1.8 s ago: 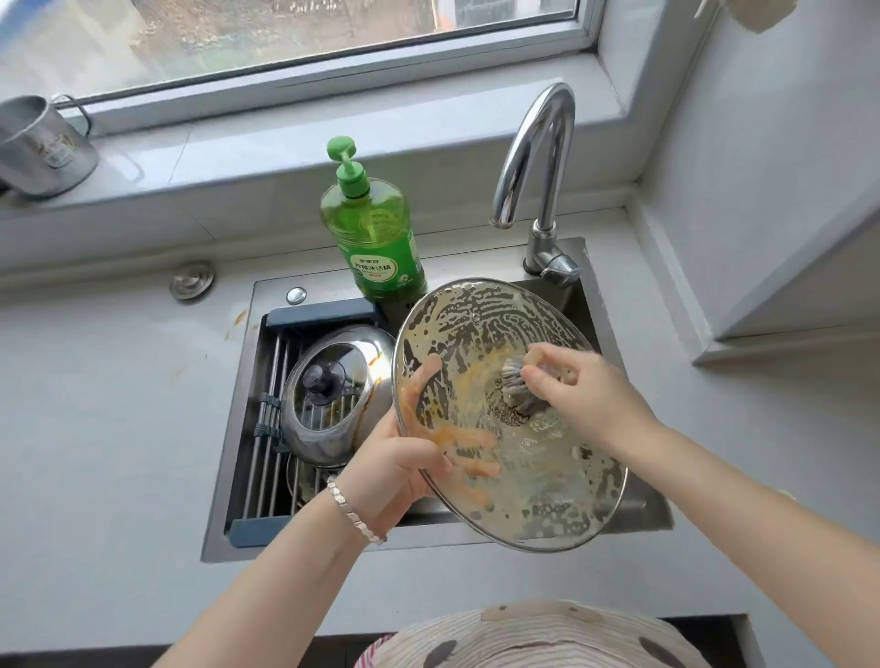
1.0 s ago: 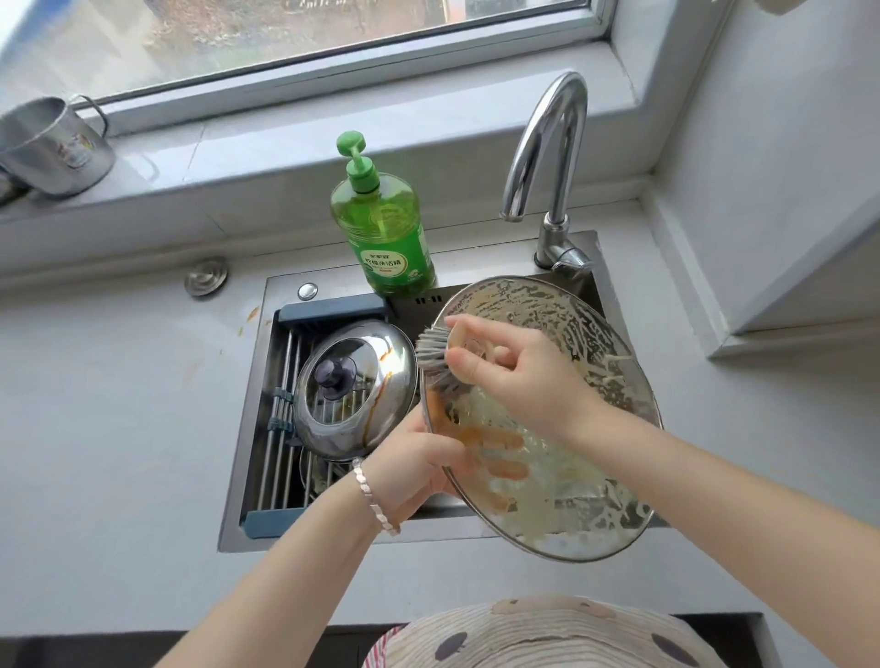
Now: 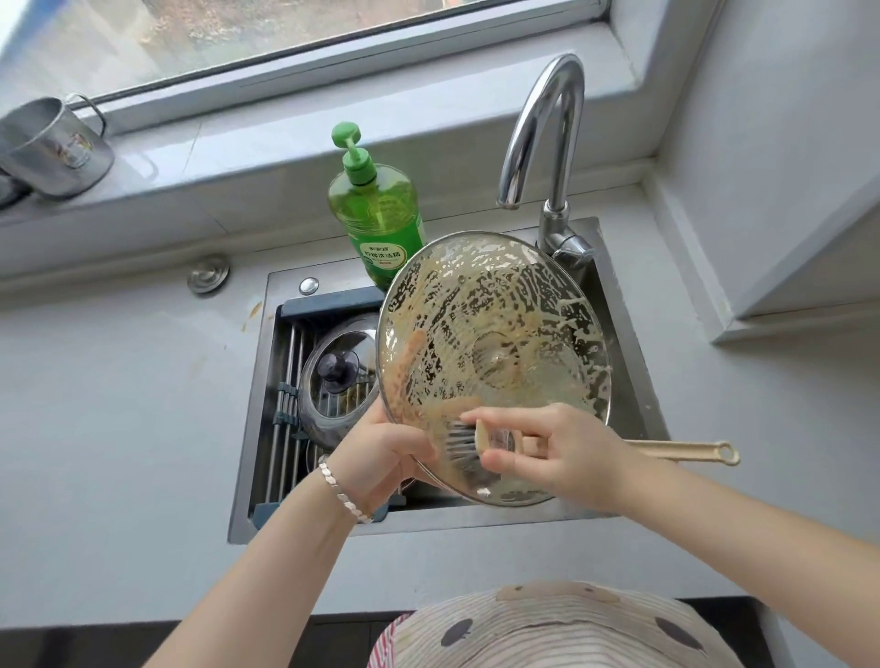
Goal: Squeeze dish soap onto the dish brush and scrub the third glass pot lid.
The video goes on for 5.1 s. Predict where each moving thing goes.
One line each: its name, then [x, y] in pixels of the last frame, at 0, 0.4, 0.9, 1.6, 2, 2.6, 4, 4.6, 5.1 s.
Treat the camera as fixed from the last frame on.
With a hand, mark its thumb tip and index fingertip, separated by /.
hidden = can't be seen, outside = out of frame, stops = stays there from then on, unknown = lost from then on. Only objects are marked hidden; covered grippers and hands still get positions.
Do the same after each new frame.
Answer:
glass pot lid with metal rim: [495, 365] [487, 358] [480, 361] [490, 386] [498, 403] [512, 410] [507, 407] [497, 387] [477, 384]
dish brush with long beige handle: [481, 441] [514, 435] [516, 419] [520, 394] [534, 408] [514, 362] [533, 291] [597, 347] [635, 368]
left hand: [439, 459]/[458, 377] [436, 456]/[438, 339] [436, 448]/[447, 368] [434, 463]/[450, 381] [435, 475]/[453, 391] [441, 473]/[463, 389] [449, 479]/[468, 381] [442, 462]/[454, 370] [440, 424]/[449, 381]
right hand: [477, 456]/[454, 422] [509, 440]/[489, 411] [511, 424]/[488, 393] [515, 393]/[499, 372] [528, 410]/[511, 391] [509, 356]/[499, 330] [526, 269]/[532, 259] [594, 320]/[613, 352] [588, 352]/[605, 383]

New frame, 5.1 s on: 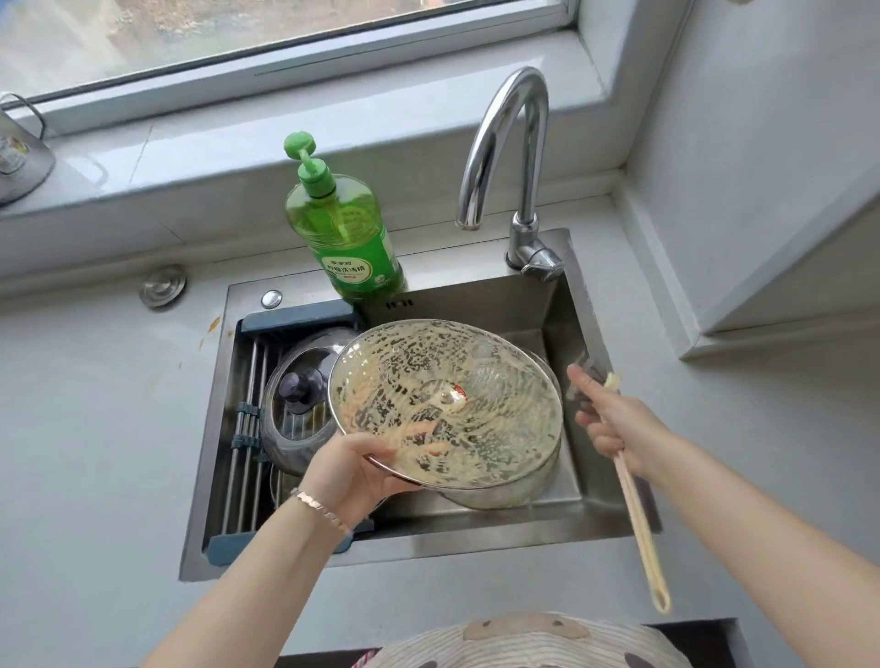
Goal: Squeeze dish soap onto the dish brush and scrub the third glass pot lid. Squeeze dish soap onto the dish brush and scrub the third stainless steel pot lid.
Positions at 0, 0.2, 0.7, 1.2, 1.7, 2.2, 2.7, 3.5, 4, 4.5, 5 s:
glass pot lid with metal rim: [447, 404] [472, 396] [497, 370] [493, 369] [485, 367] [407, 372] stops
stainless steel pot lid with black knob: [305, 399] [305, 399] [305, 399] [305, 399] [305, 399] [305, 399] [305, 399] [316, 395] [299, 390] [274, 386] [388, 422]
dish brush with long beige handle: [605, 388] [611, 380] [592, 379] [563, 402] [550, 377] [372, 227] [333, 215] [386, 363] [411, 397] [418, 367] [426, 413]
left hand: [402, 455]/[413, 407] [427, 454]/[445, 410] [400, 409]/[402, 383] [392, 406]/[406, 387] [404, 387]/[419, 365] [292, 123]/[296, 101] [325, 132]/[339, 154] [293, 413]/[271, 431] [299, 410]/[299, 414] [258, 366]/[252, 382] [358, 334]/[357, 400]
right hand: [558, 372]/[575, 403] [553, 405]/[559, 410] [539, 404]/[539, 403] [516, 411]/[512, 413] [538, 397]/[531, 406] [370, 198]/[362, 243] [343, 182]/[316, 240] [392, 330]/[411, 377] [417, 367]/[432, 412] [409, 354]/[413, 348] [409, 431]/[416, 402]

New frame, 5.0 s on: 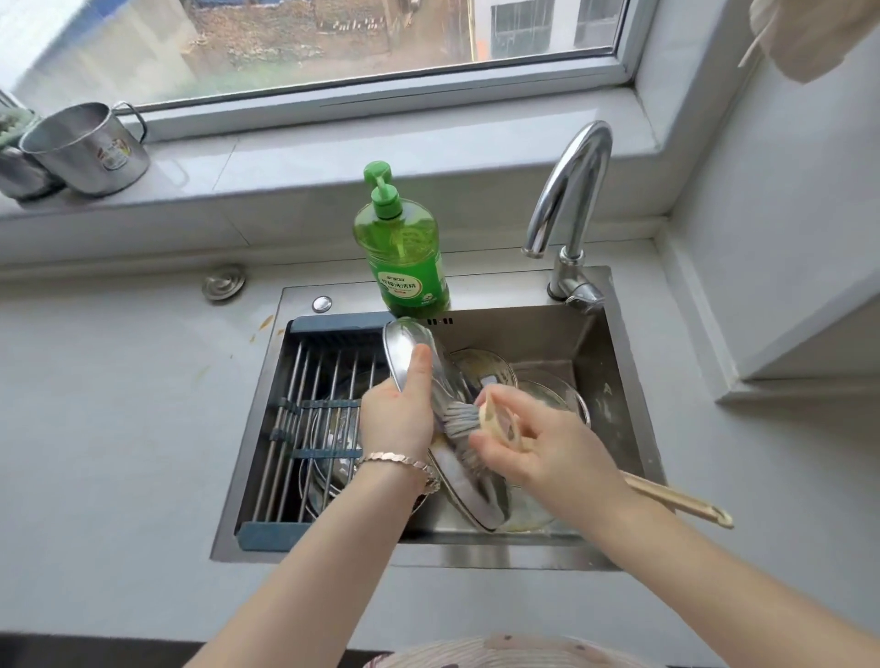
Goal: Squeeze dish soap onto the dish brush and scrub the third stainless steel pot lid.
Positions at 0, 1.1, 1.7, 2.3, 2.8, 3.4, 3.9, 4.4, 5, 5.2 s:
stainless steel pot lid with black knob: [445, 424] [479, 442] [486, 436] [489, 421] [496, 429] [469, 416] [450, 399] [438, 389] [446, 412] [451, 434]
dish brush with long beige handle: [481, 420] [536, 380] [540, 378] [552, 356] [538, 357] [525, 424] [517, 425] [500, 421] [553, 454] [596, 413]
left hand: [423, 341]/[418, 400] [502, 362]/[472, 437] [491, 462]/[490, 462] [494, 438]/[479, 436] [457, 341]/[464, 393] [402, 336]/[422, 402] [377, 324]/[409, 376] [361, 348]/[399, 371] [366, 379]/[396, 398] [361, 370]/[391, 396]
right hand: [467, 434]/[470, 409] [509, 377]/[523, 379] [523, 368]/[550, 380] [523, 355]/[535, 351] [513, 355]/[531, 365] [503, 422]/[526, 429] [489, 425]/[510, 438] [475, 426]/[493, 416] [523, 456]/[533, 433] [543, 437]/[572, 400]

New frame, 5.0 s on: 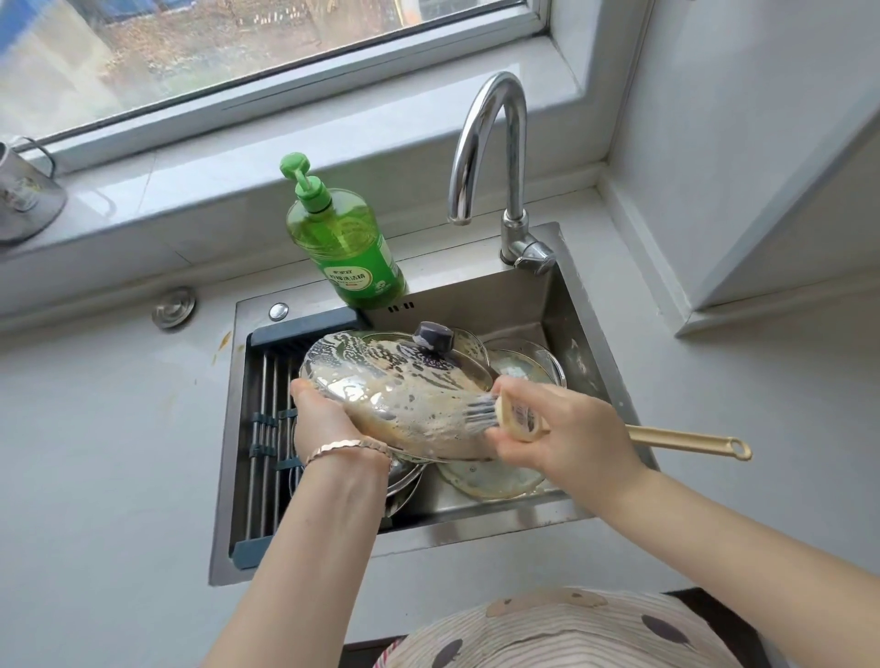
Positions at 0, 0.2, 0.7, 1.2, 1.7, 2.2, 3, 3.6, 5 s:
stainless steel pot lid with black knob: [401, 394] [414, 415] [458, 434] [466, 418] [439, 417] [430, 419] [412, 402] [387, 398] [423, 423]
dish brush with long beige handle: [509, 415] [551, 367] [526, 349] [530, 334] [493, 402] [484, 397] [448, 428] [465, 429] [481, 423]
left hand: [315, 377]/[346, 390] [309, 369]/[349, 390] [389, 339]/[428, 361] [436, 381]/[440, 379] [361, 373]/[414, 387] [348, 369]/[397, 383] [355, 362]/[406, 391] [305, 371]/[345, 391] [318, 382]/[365, 384]
right hand: [479, 423]/[488, 399] [501, 400]/[529, 359] [474, 380]/[494, 391] [484, 331]/[509, 371] [477, 405]/[478, 369] [471, 395]/[470, 366] [418, 447]/[416, 390] [444, 446]/[437, 385] [474, 432]/[472, 391]

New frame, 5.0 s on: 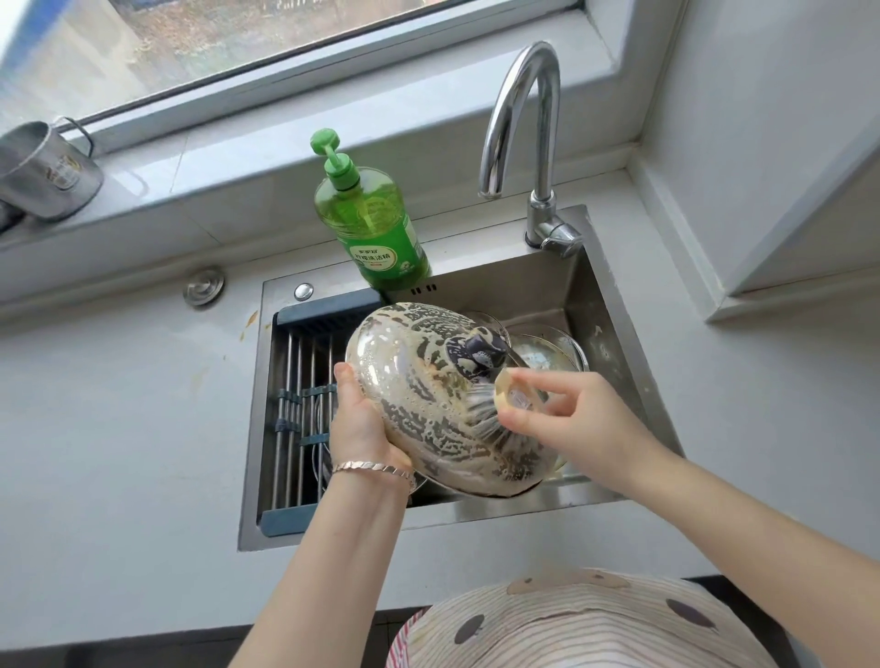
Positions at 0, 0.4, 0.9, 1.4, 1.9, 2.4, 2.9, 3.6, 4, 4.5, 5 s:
stainless steel pot lid with black knob: [447, 398] [412, 369] [434, 390] [471, 397] [484, 363] [450, 370] [460, 372] [446, 364] [423, 360] [409, 347] [424, 364]
dish brush with long beige handle: [506, 398] [528, 408] [563, 378] [544, 317] [574, 296] [495, 387] [539, 375] [518, 373] [477, 396] [534, 356] [535, 379]
left hand: [346, 353]/[390, 358] [308, 352]/[354, 349] [332, 343]/[374, 352] [389, 322]/[398, 317] [491, 379]/[469, 369] [443, 349]/[428, 359] [452, 347]/[438, 355] [423, 330]/[414, 353] [382, 330]/[388, 350] [357, 328]/[370, 344] [367, 339]/[383, 343]
right hand: [500, 406]/[498, 366] [522, 412]/[526, 371] [551, 374]/[560, 356] [483, 354]/[498, 364] [508, 308]/[527, 331] [486, 389]/[479, 375] [522, 355]/[526, 351] [499, 374]/[498, 352] [455, 412]/[460, 380] [519, 350]/[520, 346] [523, 378]/[524, 367]

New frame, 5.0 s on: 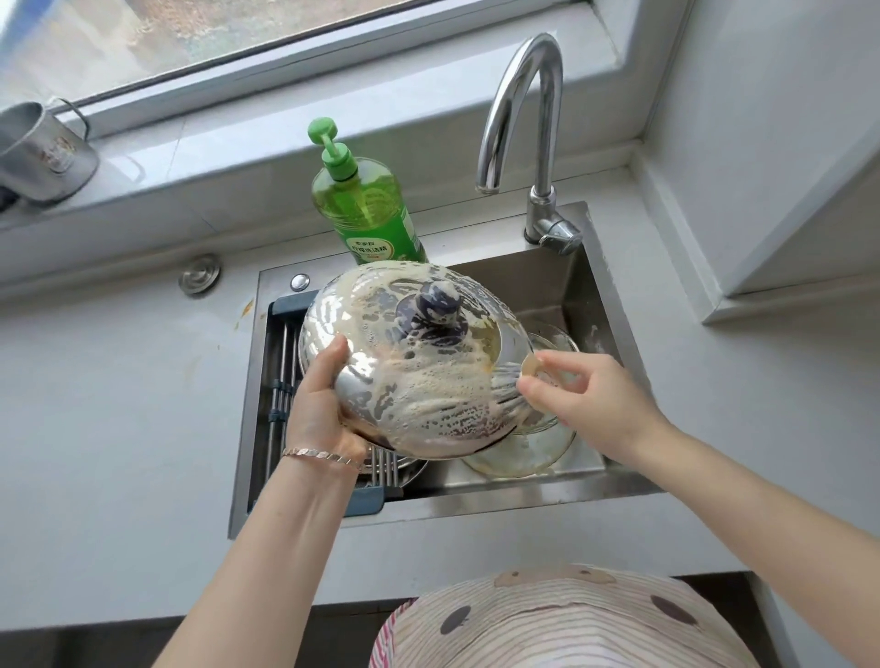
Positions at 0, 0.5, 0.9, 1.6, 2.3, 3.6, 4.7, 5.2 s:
stainless steel pot lid with black knob: [417, 359] [442, 399] [430, 402] [437, 402] [428, 382] [456, 394] [511, 377] [488, 399]
dish brush with long beige handle: [528, 377] [525, 387] [513, 406] [559, 375] [503, 411] [530, 368] [650, 330] [540, 394]
left hand: [359, 334]/[376, 338] [400, 358]/[416, 358] [404, 368]/[407, 361] [397, 377]/[418, 363] [418, 360]/[409, 349] [456, 386]/[454, 371] [419, 405]/[422, 404] [433, 456]/[443, 391]
right hand: [516, 376]/[518, 365] [512, 374]/[516, 359] [500, 403]/[497, 401] [543, 356]/[554, 378] [492, 399]/[494, 391] [512, 351]/[540, 375] [623, 387]/[647, 365] [531, 390]/[533, 363]

